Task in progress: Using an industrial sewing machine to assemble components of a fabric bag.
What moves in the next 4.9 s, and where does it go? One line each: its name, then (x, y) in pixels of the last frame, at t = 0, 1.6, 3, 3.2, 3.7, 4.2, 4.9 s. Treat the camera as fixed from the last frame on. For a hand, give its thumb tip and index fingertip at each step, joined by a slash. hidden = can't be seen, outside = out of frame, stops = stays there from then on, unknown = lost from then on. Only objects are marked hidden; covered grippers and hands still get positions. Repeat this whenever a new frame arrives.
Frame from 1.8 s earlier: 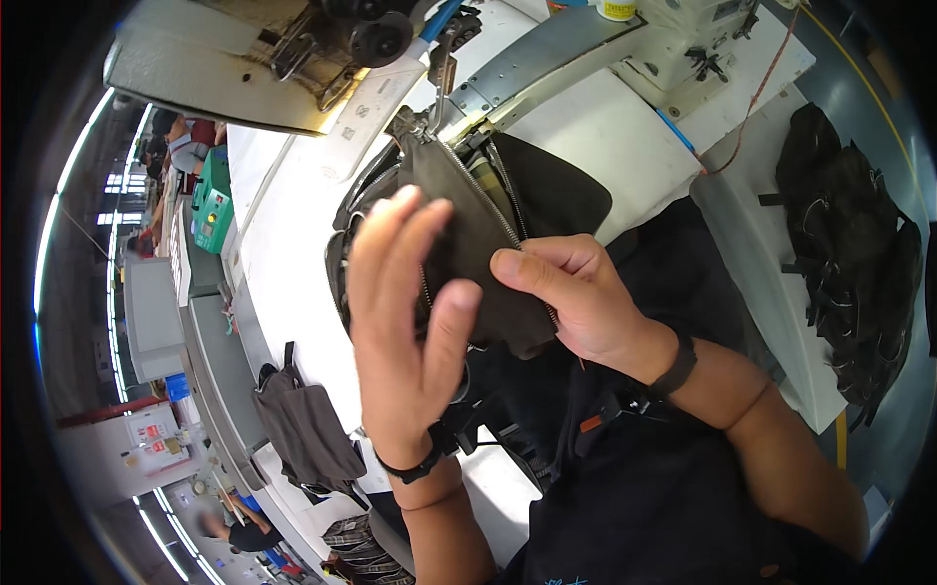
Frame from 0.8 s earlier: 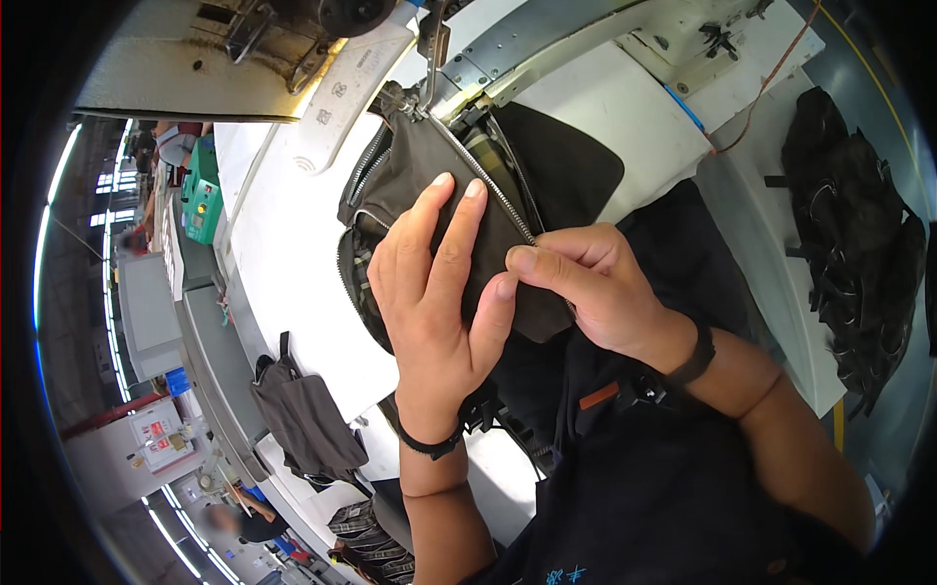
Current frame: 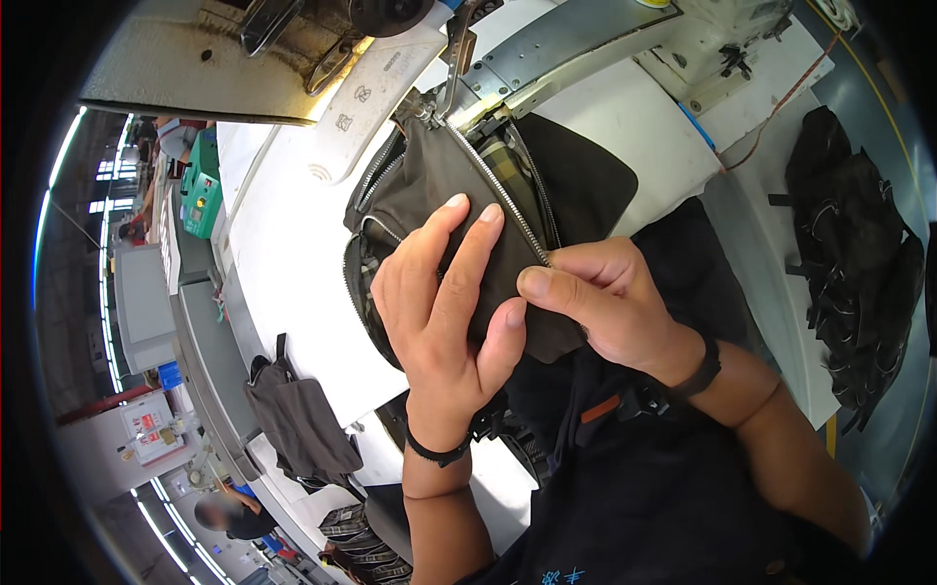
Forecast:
dark olive zippered bag with plaid lining: (471, 205) (455, 174) (441, 161) (444, 160) (457, 184) (472, 186) (466, 187)
left hand: (524, 295)/(489, 216) (484, 224)/(464, 183) (434, 168)/(420, 142) (429, 173)/(413, 148) (468, 255)/(442, 229) (482, 284)/(489, 301) (529, 285)/(539, 273)

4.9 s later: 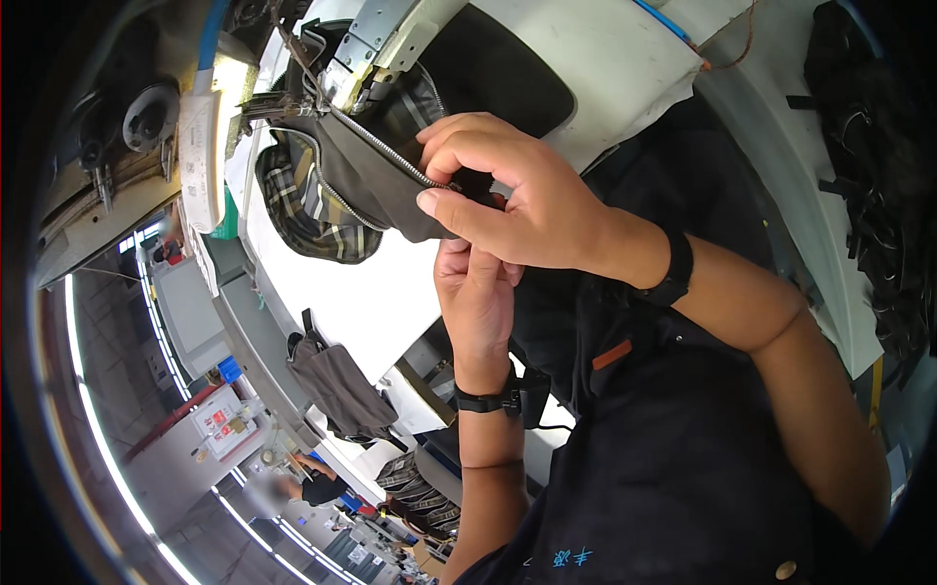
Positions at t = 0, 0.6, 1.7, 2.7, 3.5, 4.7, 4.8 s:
dark olive zippered bag with plaid lining: (384, 154) (361, 166) (347, 135) (350, 123) stops
left hand: (480, 234)/(494, 217) (402, 275)/(389, 251) (401, 164)/(357, 131) (357, 134)/(337, 119) (363, 162)/(449, 178) (396, 165)/(356, 132) (398, 165)/(359, 133)
right hand: (433, 206)/(444, 187) (412, 196)/(449, 220) (385, 149)/(402, 171) (378, 98)/(407, 134) (433, 110)/(422, 95) (385, 159)/(426, 181) (385, 163)/(428, 192)

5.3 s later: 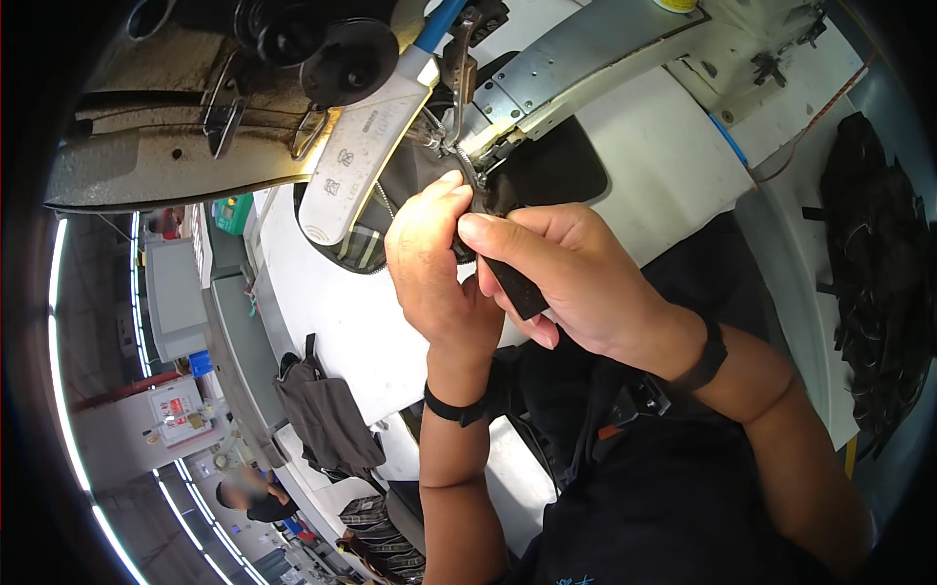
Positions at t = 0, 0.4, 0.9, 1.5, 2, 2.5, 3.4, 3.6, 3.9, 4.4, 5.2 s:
dark olive zippered bag with plaid lining: (461, 168) (450, 170) (450, 163) (486, 182) (459, 196) (505, 202) (522, 183) (525, 183) (528, 186) (550, 131) (545, 78)
left hand: (488, 226)/(461, 192) (493, 228)/(466, 189) (487, 213)/(454, 180) (473, 190)/(436, 171) (442, 182)/(425, 173) (459, 182)/(432, 166) (470, 192)/(467, 178) (473, 176)/(472, 174) (481, 170)/(476, 172) (500, 134)/(466, 138) (509, 96)/(506, 96)
right hand: (475, 220)/(491, 288) (482, 219)/(501, 292) (477, 200)/(490, 264) (527, 170)/(517, 131) (498, 187)/(488, 174) (537, 167)/(574, 165) (492, 94)/(507, 88) (492, 91)/(504, 88) (484, 92)/(492, 84) (526, 59)/(524, 53) (539, 1)/outside

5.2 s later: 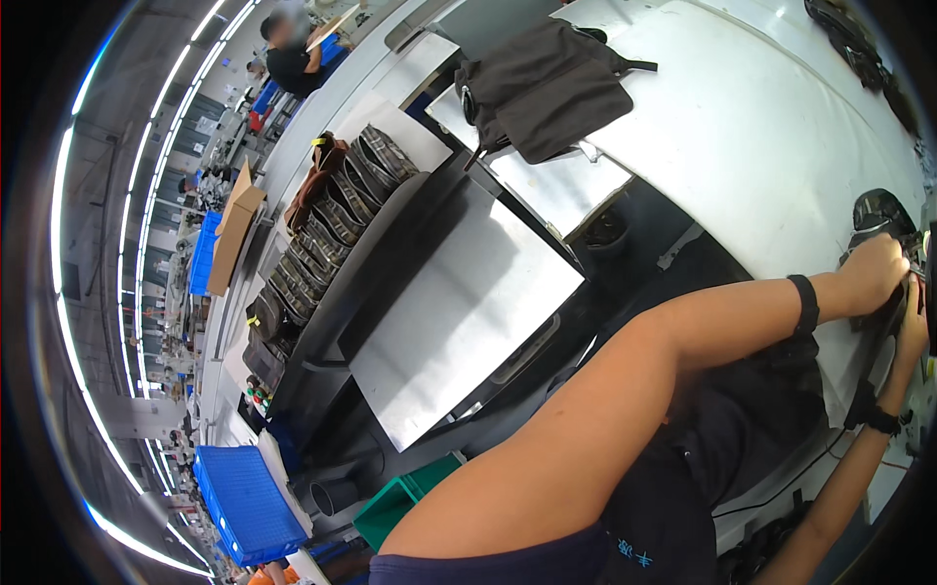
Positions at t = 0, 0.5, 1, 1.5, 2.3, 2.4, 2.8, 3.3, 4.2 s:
left hand: (894, 274)/(892, 271) (887, 268)/(879, 258) (883, 273)/(877, 252) (885, 262)/(883, 255) (887, 257)/(883, 247) (893, 254)/(890, 249) (886, 263)/(866, 271) (883, 269)/(875, 260) (883, 268)/(875, 261)
right hand: (914, 278)/(914, 271) (905, 272)/(900, 256) (902, 276)/(899, 255) (905, 274)/(899, 254) (904, 264)/(894, 257) (904, 265)/(894, 257) (901, 269)/(895, 253) (906, 287)/(907, 277) (907, 266)/(904, 261)

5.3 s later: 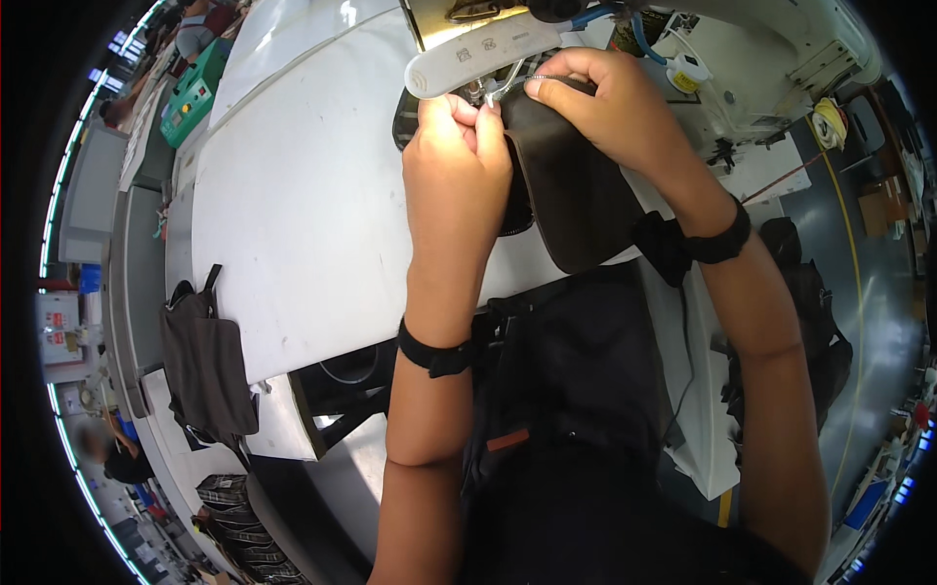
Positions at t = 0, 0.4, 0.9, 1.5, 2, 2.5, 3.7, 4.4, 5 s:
left hand: (489, 113)/(471, 127) (492, 120)/(472, 114) (485, 118)/(464, 111) (472, 166)/(479, 124) (480, 161)/(486, 138) (481, 166)/(489, 131) (447, 128)/(450, 110) (475, 114)/(482, 114) (475, 115)/(479, 124)
right hand: (530, 91)/(533, 84) (536, 83)/(542, 81) (543, 90)/(552, 84) (527, 80)/(526, 78) stops

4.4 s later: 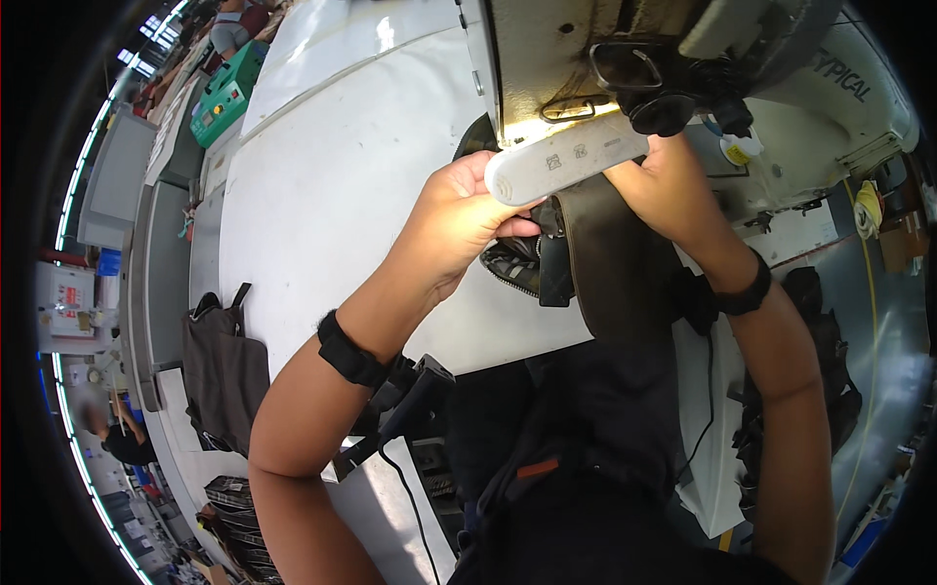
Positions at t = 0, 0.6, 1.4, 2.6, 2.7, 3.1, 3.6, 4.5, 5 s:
dark olive zippered bag with plaid lining: (583, 234) (586, 220) (584, 221) (578, 224) (585, 213) (582, 212) (588, 210) (581, 212) (589, 212)
left hand: (530, 176)/(535, 172) (530, 176)/(532, 183) (537, 231)/(551, 204) (533, 227)/(548, 193) (534, 227)/(548, 191) (538, 227)/(548, 196) (539, 224)/(547, 195) (528, 222)/(538, 193) (533, 222)/(547, 197)
right hand: (589, 142)/(582, 127) (582, 139)/(583, 130) (580, 135)/(570, 125) (616, 154)/(632, 156) (613, 145)/(626, 147) (609, 138)/(620, 142) (606, 133)/(620, 142) (599, 132)/(602, 129) (601, 128)/(602, 126)

